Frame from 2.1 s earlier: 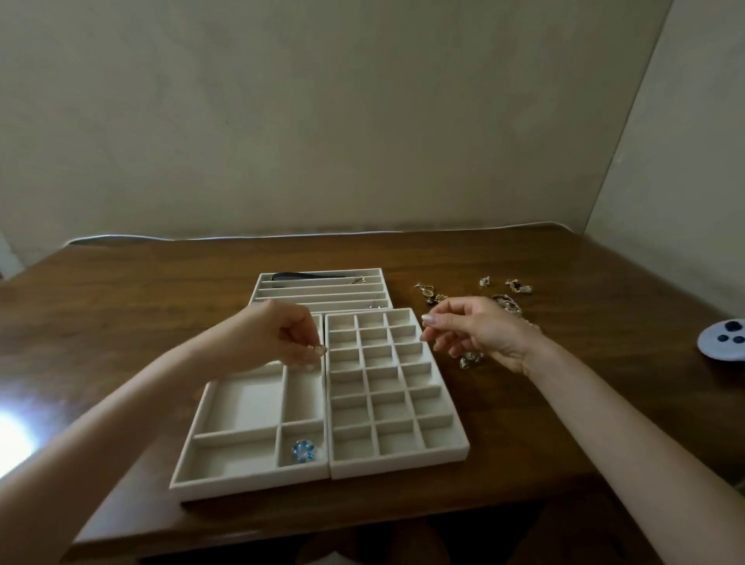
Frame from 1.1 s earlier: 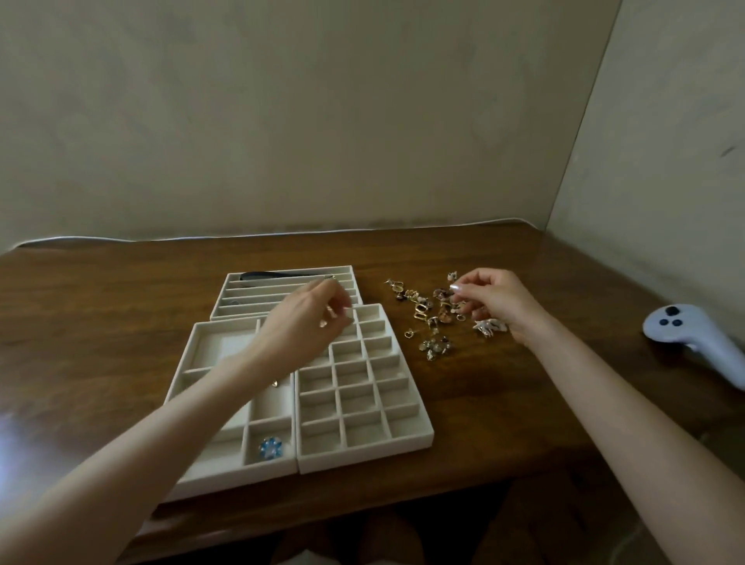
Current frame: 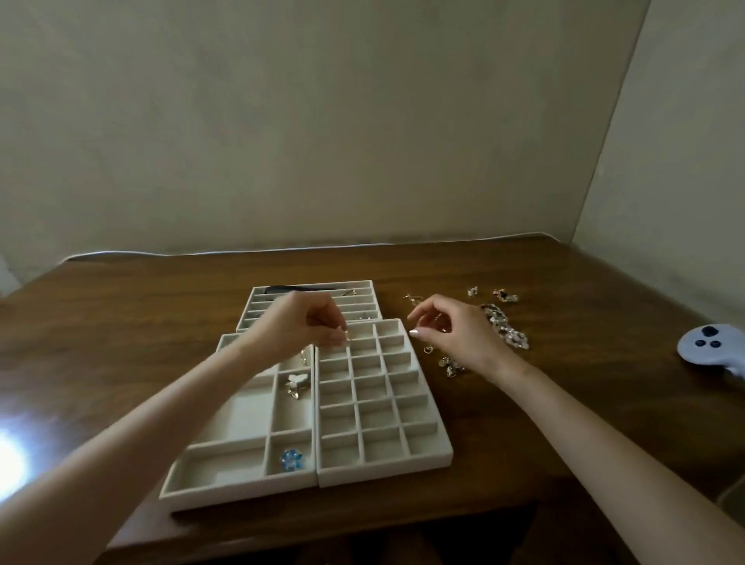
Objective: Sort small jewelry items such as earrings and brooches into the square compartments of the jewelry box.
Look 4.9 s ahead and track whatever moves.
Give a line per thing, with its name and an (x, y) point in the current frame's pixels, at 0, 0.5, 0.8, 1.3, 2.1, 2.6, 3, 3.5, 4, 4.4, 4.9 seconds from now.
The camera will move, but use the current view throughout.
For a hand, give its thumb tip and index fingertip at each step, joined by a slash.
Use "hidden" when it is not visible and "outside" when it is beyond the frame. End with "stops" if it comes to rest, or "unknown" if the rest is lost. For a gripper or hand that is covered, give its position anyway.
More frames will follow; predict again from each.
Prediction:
starfish hair clip: (345, 338) (300, 408) (297, 411) stops
pale pink and pearl bead bracelet: (513, 337) (513, 337) (513, 337) (513, 337) (503, 334) (492, 317) (465, 311) (471, 282) (380, 291) (314, 308) (245, 359)
left hand: (342, 339)/(341, 331) (298, 409)/(293, 398) (300, 413)/(290, 407) (323, 342)/(316, 327) (440, 335)/(435, 326) (451, 322)/(438, 292) (490, 282)/(483, 305) (448, 259)/(473, 275) (397, 289)/(401, 288) (321, 299)/(328, 301) (244, 326)/(237, 325)
right hand: (413, 328)/(410, 317) (426, 330)/(420, 330) (428, 331)/(422, 333) (429, 332)/(423, 332) (501, 338)/(500, 334) (472, 285)/(466, 274) (474, 264)/(465, 252) (472, 252)/(465, 261) (389, 276)/(385, 262) (323, 310)/(306, 289) (267, 332)/(267, 317)

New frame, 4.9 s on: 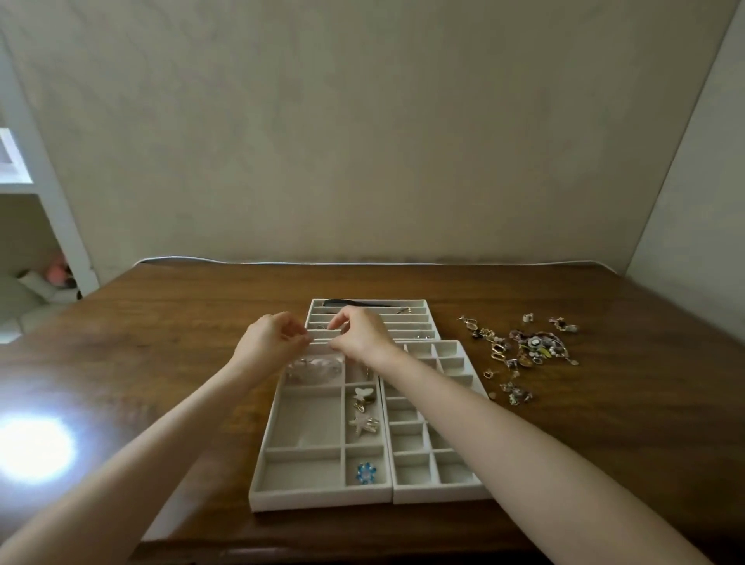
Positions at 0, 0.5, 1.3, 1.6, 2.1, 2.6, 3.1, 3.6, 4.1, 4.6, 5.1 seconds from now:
multicolored bead bracelet: (552, 345) (552, 345) (552, 345) (553, 341) (546, 302) (525, 297) (514, 308) (499, 288) (478, 306) (463, 312) (423, 305)
left hand: (310, 337)/(302, 335) (389, 323)/(389, 321) (509, 336)/(508, 335) (510, 338)/(509, 337) (506, 328)/(501, 320) (495, 294)/(496, 300) (477, 292)/(484, 291) (478, 286)/(483, 276) (465, 257)/(472, 274) (471, 320)/(482, 354) (420, 280)/(432, 295)
right hand: (331, 344)/(330, 329) (438, 322)/(432, 318) (550, 337)/(556, 338) (547, 337)/(552, 345) (541, 285)/(538, 284) (537, 287)/(528, 284) (532, 293)/(530, 289) (516, 269)/(508, 270) (487, 291)/(484, 304) (474, 273)/(460, 278) (449, 289)/(434, 290)

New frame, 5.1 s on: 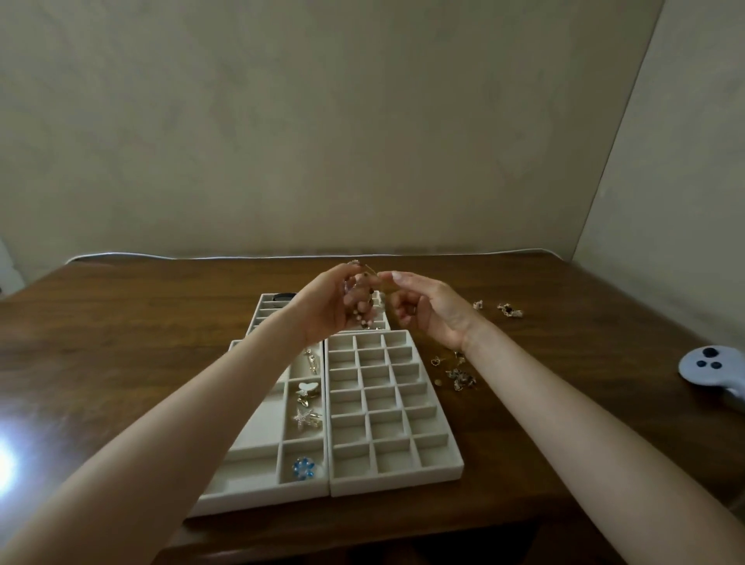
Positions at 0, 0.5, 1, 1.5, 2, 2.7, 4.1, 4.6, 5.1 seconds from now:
multicolored bead bracelet: (363, 296) (304, 331) (254, 423) stops
white oval earring with dark center: hidden hidden hidden hidden (447, 329) hidden (334, 350) stops
left hand: (364, 270)/(375, 285) (312, 309)/(306, 316) (248, 349)/(239, 362) (318, 325)/(320, 333) (386, 293)/(389, 291) (379, 301)/(386, 298) (340, 343)/(344, 344) (344, 338)/(346, 336) (342, 303)/(344, 302)
right hand: (392, 279)/(379, 281) (316, 320)/(321, 314) (273, 361)/(276, 355) (349, 335)/(345, 334) (446, 294)/(440, 295) (417, 310)/(413, 313) (423, 302)/(416, 300) (434, 302)/(427, 299) (462, 297)/(455, 293)

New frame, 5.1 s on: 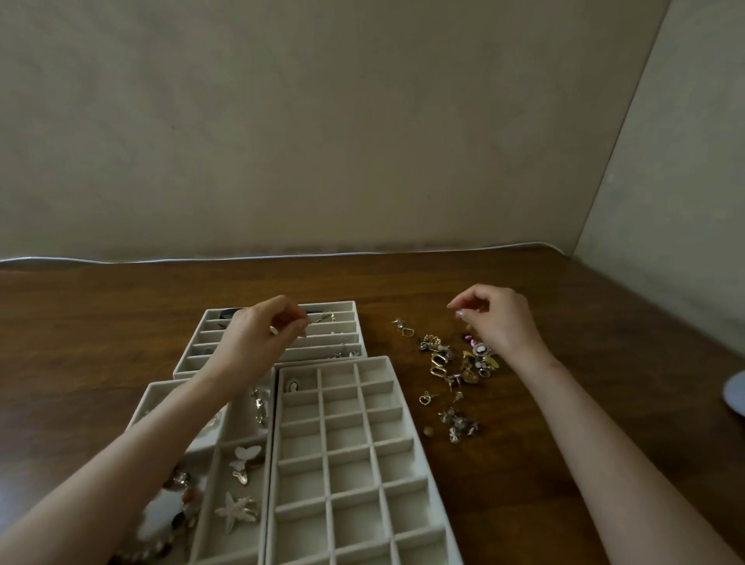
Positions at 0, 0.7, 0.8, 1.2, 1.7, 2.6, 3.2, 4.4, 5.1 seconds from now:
white oval earring with dark center: (478, 347) (476, 347) (471, 334) (363, 352) (343, 362) (309, 377) (309, 383) hidden hidden
gold openwork earring: (431, 341) (431, 341) (431, 341) (431, 341) (431, 341) (428, 330) (426, 322) (339, 378) (336, 378)
left hand: (305, 323)/(308, 322) (312, 327)/(319, 326) (315, 326)/(323, 324) (365, 367)/(362, 344) (316, 335)/(322, 330) (312, 369)/(313, 366) (333, 342)/(330, 339) (349, 365)/(347, 360) (351, 347)/(351, 348)
right hand: (459, 309)/(449, 305) (470, 348)/(475, 346) (466, 333)/(470, 330) (368, 355)/(366, 346) (441, 304)/(439, 304) (427, 340)/(431, 337) (421, 327)/(417, 304) (464, 286)/(463, 270) (477, 326)/(468, 314)

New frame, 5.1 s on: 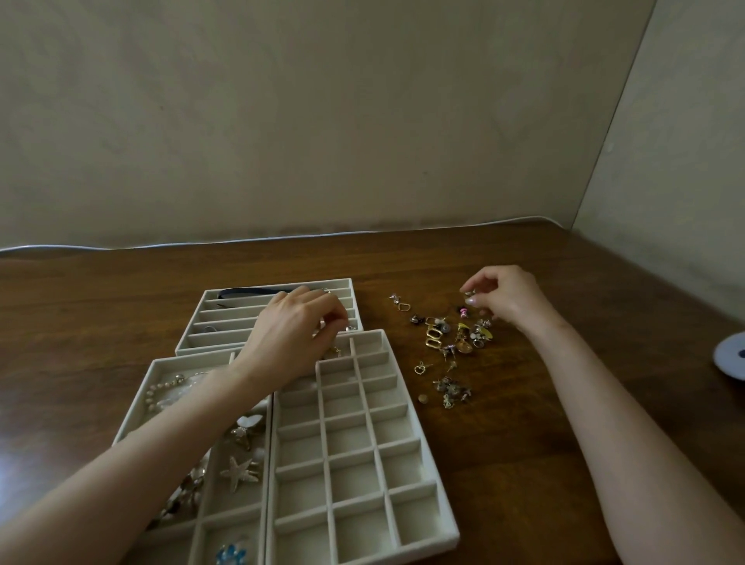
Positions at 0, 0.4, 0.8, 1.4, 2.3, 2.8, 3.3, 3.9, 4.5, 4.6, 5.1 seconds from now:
gold openwork earring: hidden hidden hidden hidden hidden hidden hidden hidden (418, 307) (404, 308) (360, 324)
black and gold earring cluster: hidden hidden (507, 293) (491, 297) hidden hidden hidden hidden hidden hidden hidden
left hand: (346, 321)/(346, 322) (345, 324)/(346, 321) (387, 303)/(388, 300) (454, 299)/(470, 287) (384, 309)/(411, 303) (385, 292)/(404, 283) (404, 316)/(417, 307) (391, 303)/(401, 298) (338, 321)/(345, 316) (346, 322)/(350, 316) (360, 326)/(353, 314)
right hand: (471, 299)/(462, 288) (488, 292)/(477, 285) (520, 290)/(508, 285) (506, 300)/(474, 284) (496, 335)/(463, 316) (458, 319)/(442, 305) (436, 317)/(436, 316) (426, 329)/(421, 317) (414, 307)/(423, 297) (403, 307)/(407, 301) (367, 334)/(362, 318)

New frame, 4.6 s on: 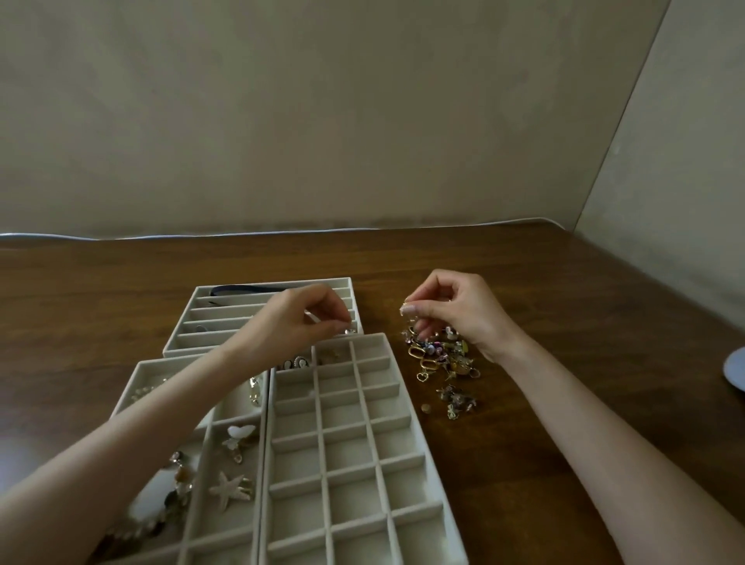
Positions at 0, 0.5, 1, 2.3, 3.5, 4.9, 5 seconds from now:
gold openwork earring: (407, 312) (361, 328) (340, 352) stops
gold oval link earring: (423, 358) (423, 358) (423, 358) (415, 340) (370, 354) stops
left hand: (346, 325)/(350, 319) (360, 330)/(353, 317) (343, 343)/(342, 336) (340, 326)/(344, 324) (358, 353)/(372, 353) (351, 336)/(355, 334) (351, 337)/(356, 334)
right hand: (406, 311)/(410, 305) (368, 339)/(363, 322) (422, 286)/(416, 286) (404, 336)/(413, 336) (422, 370)/(420, 363) (419, 333)/(418, 324) (422, 337)/(422, 324)

